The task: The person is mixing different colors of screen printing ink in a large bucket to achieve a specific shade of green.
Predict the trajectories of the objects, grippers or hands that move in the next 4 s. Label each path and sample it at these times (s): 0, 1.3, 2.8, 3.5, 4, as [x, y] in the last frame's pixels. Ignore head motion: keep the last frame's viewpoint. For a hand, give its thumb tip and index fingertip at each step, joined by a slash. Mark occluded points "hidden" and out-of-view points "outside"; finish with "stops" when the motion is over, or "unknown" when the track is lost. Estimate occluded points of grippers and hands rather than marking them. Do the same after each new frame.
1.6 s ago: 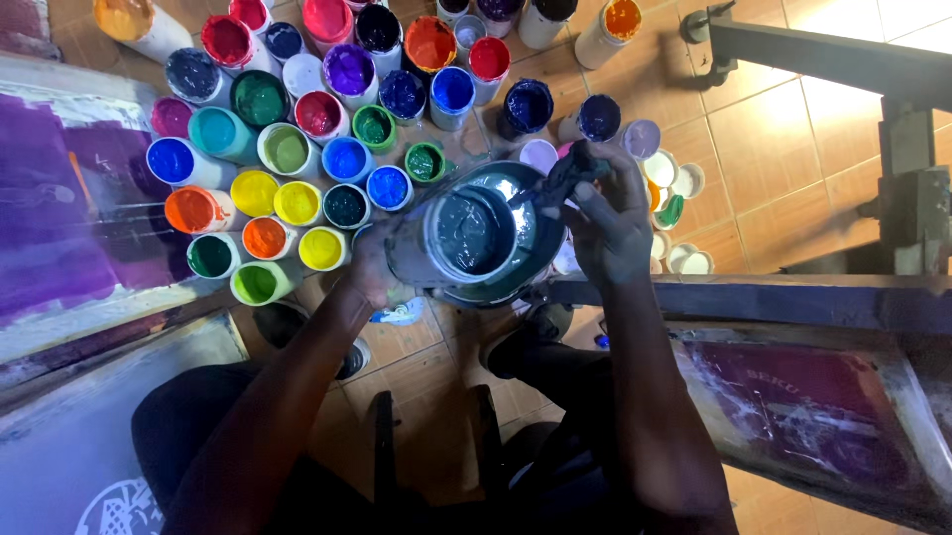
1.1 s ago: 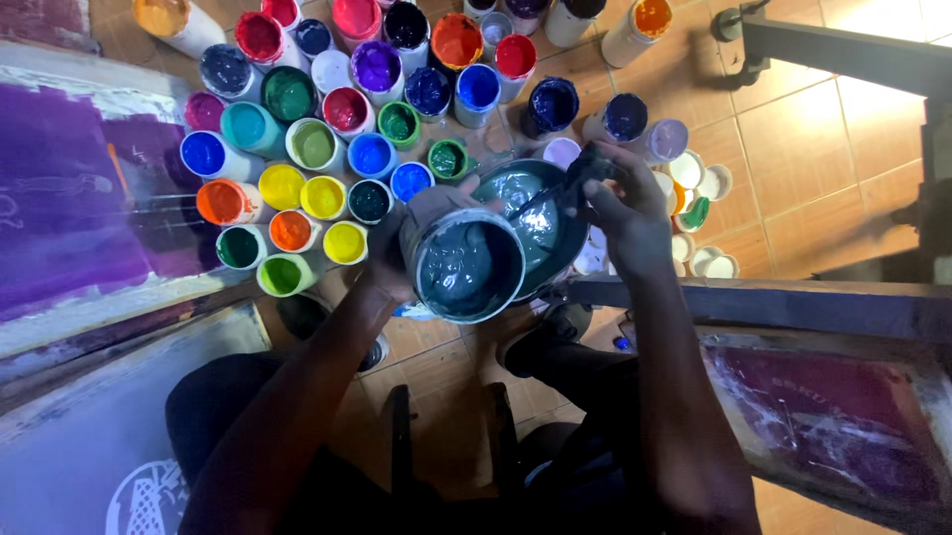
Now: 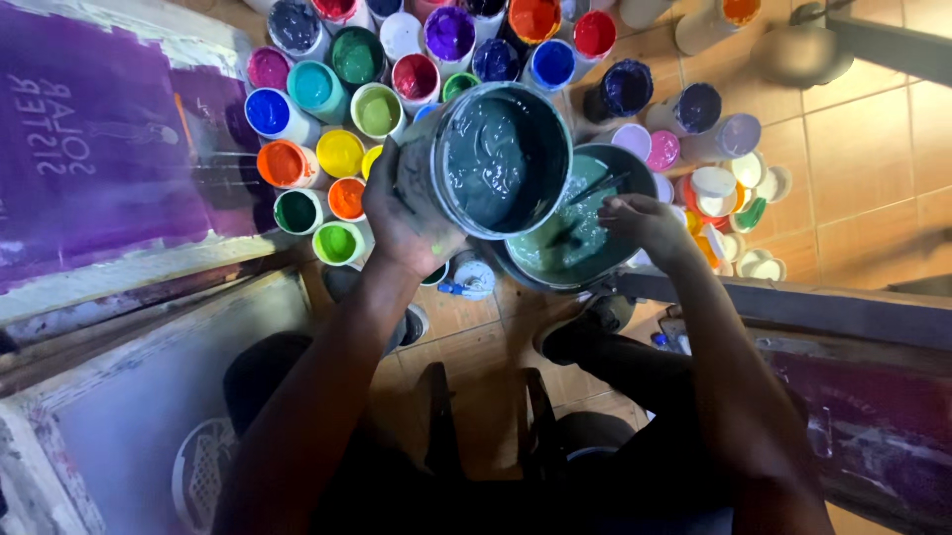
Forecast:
ink-smeared jar of grey-green ink: [479, 163] [460, 128] [419, 168] [437, 177] [446, 181]
white spray bottle with blue nozzle: [472, 278] [479, 287] [572, 316] [586, 314] [579, 304]
left hand: [394, 131]/[432, 118] [359, 134]/[416, 118] [341, 135]/[370, 124] [362, 133]/[390, 131] [377, 135]/[397, 136]
right hand: [606, 202]/[602, 202] [481, 286]/[477, 286] [521, 285]/[526, 278] [523, 271]/[537, 270] [528, 263]/[544, 267]

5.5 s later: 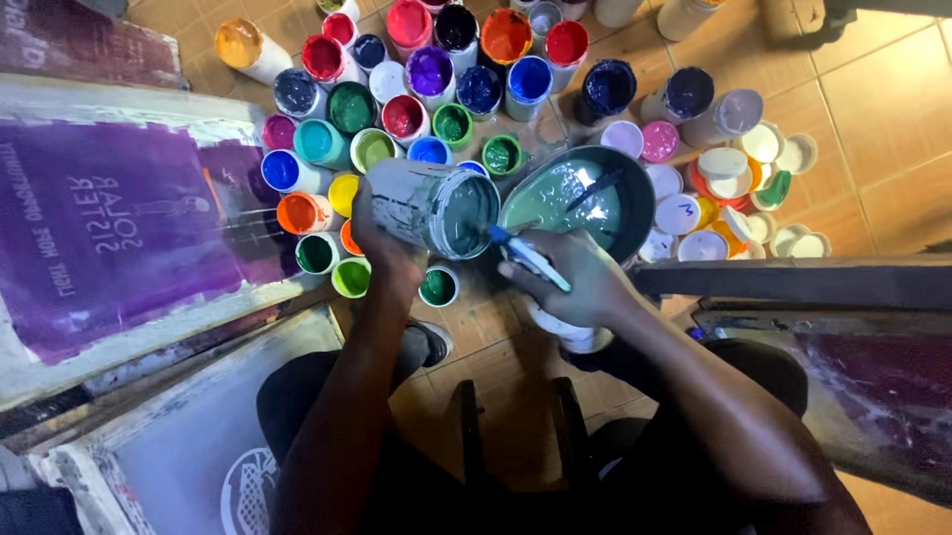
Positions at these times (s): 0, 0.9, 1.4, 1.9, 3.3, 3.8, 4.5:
white spray bottle with blue nozzle: [558, 302] [581, 297] [577, 302] [573, 315] [563, 318] [550, 331] [580, 322]
left hand: [363, 178]/[386, 172] [357, 177]/[376, 174] [358, 176]/[380, 170] [366, 178]/[392, 171] [347, 175]/[374, 166] [337, 174]/[364, 169] [357, 177]/[379, 166]
right hand: [504, 273]/[520, 274] [528, 260]/[545, 261] [513, 269]/[521, 259] [512, 275]/[529, 275] [513, 266]/[534, 268] [505, 300]/[521, 298] [523, 287]/[541, 285]

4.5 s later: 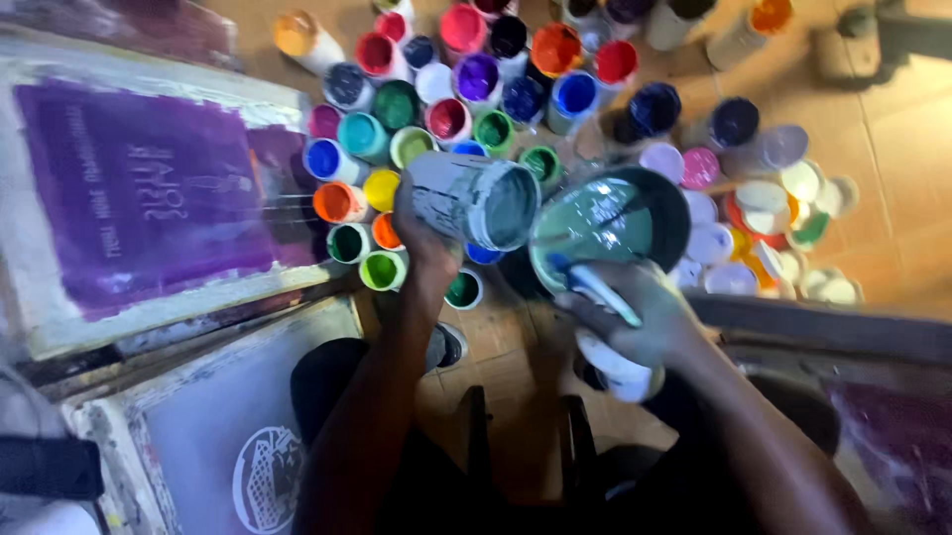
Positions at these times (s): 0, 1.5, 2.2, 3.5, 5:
ink-smeared jar of grey-green ink: [474, 201] [487, 206] [484, 206] [507, 214] [501, 210]
white spray bottle with blue nozzle: [611, 339] [596, 320] [601, 333] [603, 331] [593, 308]
left hand: [402, 170]/[424, 161] [419, 170]/[442, 164] [416, 172]/[442, 165] [434, 179]/[459, 181] [430, 173]/[456, 173]
right hand: [558, 297]/[576, 297] [547, 280]/[566, 287] [553, 288]/[562, 284] [569, 285]/[578, 283] [556, 285]/[571, 278]

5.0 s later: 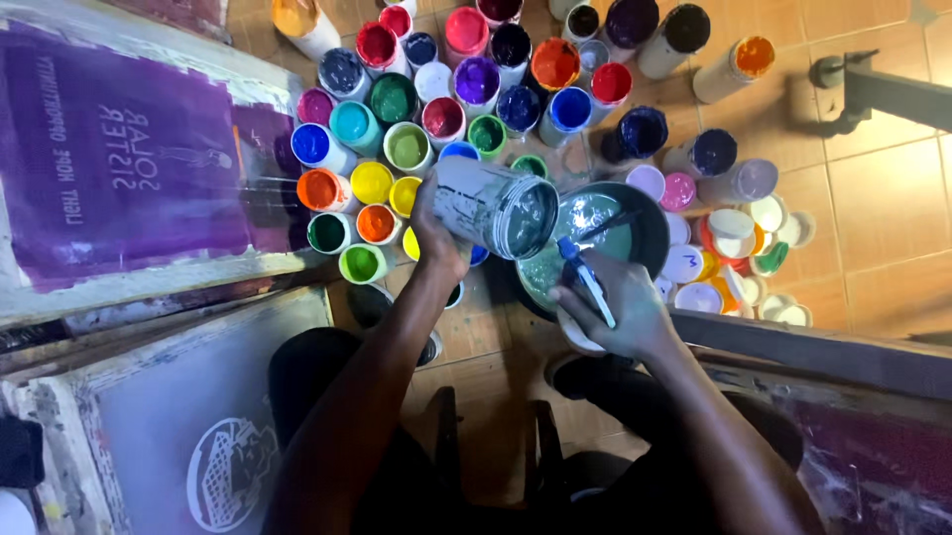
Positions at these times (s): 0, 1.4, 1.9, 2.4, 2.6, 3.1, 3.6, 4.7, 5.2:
ink-smeared jar of grey-green ink: [495, 208] [490, 204] [488, 206] [488, 204] [481, 202] [437, 175] [429, 173] [452, 178] [455, 177]
white spray bottle with blue nozzle: [586, 309] [589, 317] [588, 311] [608, 340] [603, 318] [503, 333] [504, 322] stops
long ink-coated stirring stick: [607, 224] [607, 224] [607, 224] [607, 224] [607, 224] [607, 224] [607, 224] [624, 205] [645, 241]
left hand: [427, 166]/[453, 168] [419, 161]/[450, 162] [418, 162]/[447, 158] [423, 164]/[446, 161] [420, 165]/[449, 158] [369, 163]/[404, 141] [357, 153]/[392, 144] [374, 162]/[405, 153] [380, 159]/[414, 153]
right hand: [551, 285]/[566, 278] [558, 283]/[567, 285] [560, 288]/[572, 281] [559, 291]/[565, 286] [565, 301]/[564, 277] [484, 336]/[485, 312] [514, 349]/[517, 341] [612, 203]/[615, 213] [656, 221]/[647, 236]

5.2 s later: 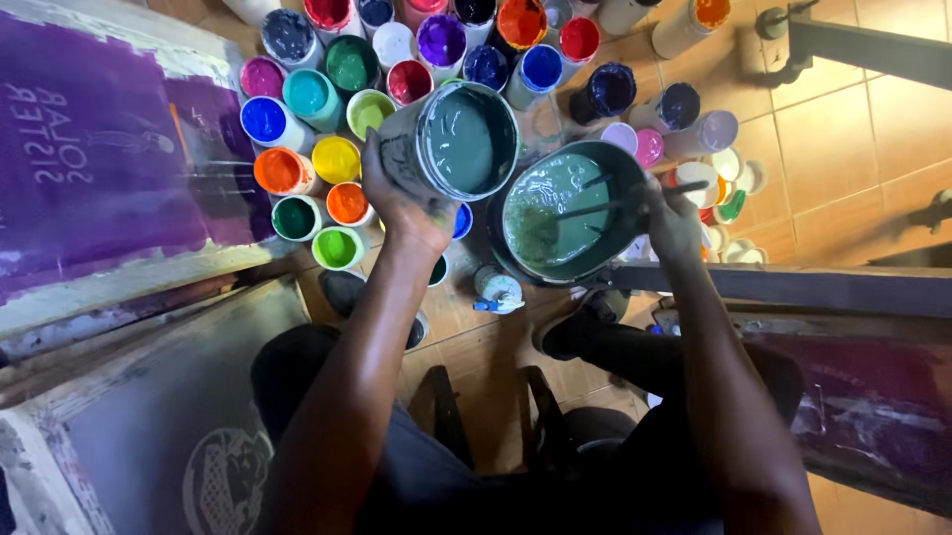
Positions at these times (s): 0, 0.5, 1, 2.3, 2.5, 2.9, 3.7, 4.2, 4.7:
ink-smeared jar of grey-green ink: [451, 143] [460, 160] [493, 188] [516, 193] [507, 180] [504, 177] [508, 171] [526, 189] [522, 190]
long ink-coated stirring stick: [632, 201] [688, 191] [820, 180] [790, 172] [639, 173] [592, 194] [615, 174] [793, 184] [648, 183]
left hand: [370, 125]/[403, 118] [391, 124]/[421, 115] [430, 156]/[476, 141] [448, 165]/[488, 153] [436, 152]/[466, 148] [435, 140]/[466, 136] [437, 138]/[469, 130] [467, 159]/[487, 155] [462, 152]/[484, 154]
right hand: [647, 179]/[636, 195] [720, 167]/[710, 178] [940, 146]/[867, 151] [886, 158]/[852, 157] [643, 171]/[649, 168] [582, 197]/[588, 200] [618, 168]/[618, 166] [904, 158]/[829, 171] [676, 170]/[659, 174]

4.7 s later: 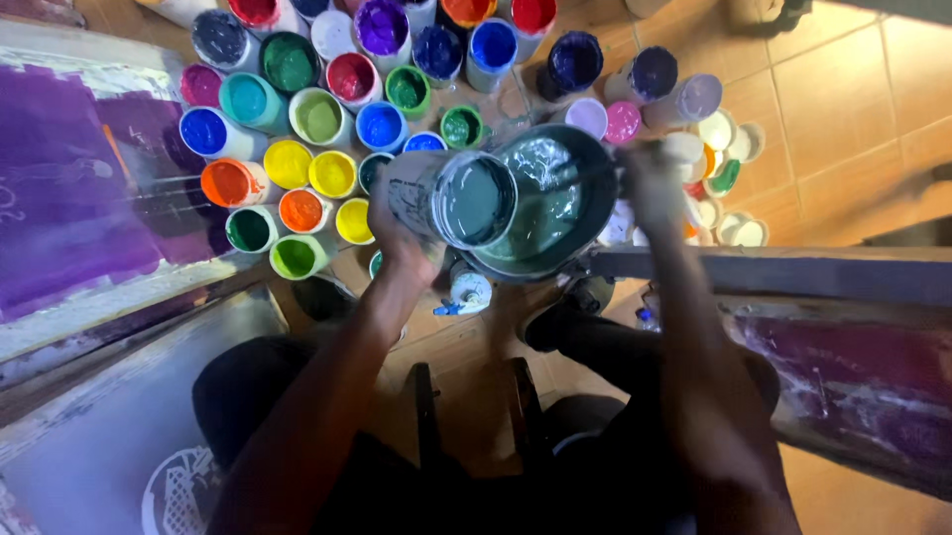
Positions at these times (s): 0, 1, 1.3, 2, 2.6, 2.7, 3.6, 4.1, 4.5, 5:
ink-smeared jar of grey-green ink: [454, 198] [441, 197] [443, 187] [451, 189] [462, 201] [461, 203] [490, 217] [484, 221] [485, 214] [517, 232]
long ink-coated stirring stick: [602, 174] [562, 179] [566, 206] [642, 190] [755, 170] [754, 176] [618, 239] [576, 283] [594, 266] [629, 262]
left hand: [378, 165]/[409, 161] [359, 166]/[393, 152] [360, 169]/[398, 156] [369, 167]/[404, 155] [381, 175]/[421, 164] [381, 175]/[422, 165] [430, 188]/[459, 186] [422, 183]/[449, 182] [418, 179]/[450, 178] [457, 187]/[486, 198]
right hand: [633, 157]/[616, 163] [554, 188]/[546, 178] [571, 215]/[568, 196] [709, 158]/[709, 152] [915, 118]/[906, 85] [927, 119]/[920, 84] [711, 244]/[669, 243] [637, 261]/[586, 314] [630, 233]/[611, 271] [672, 220]/[623, 266]

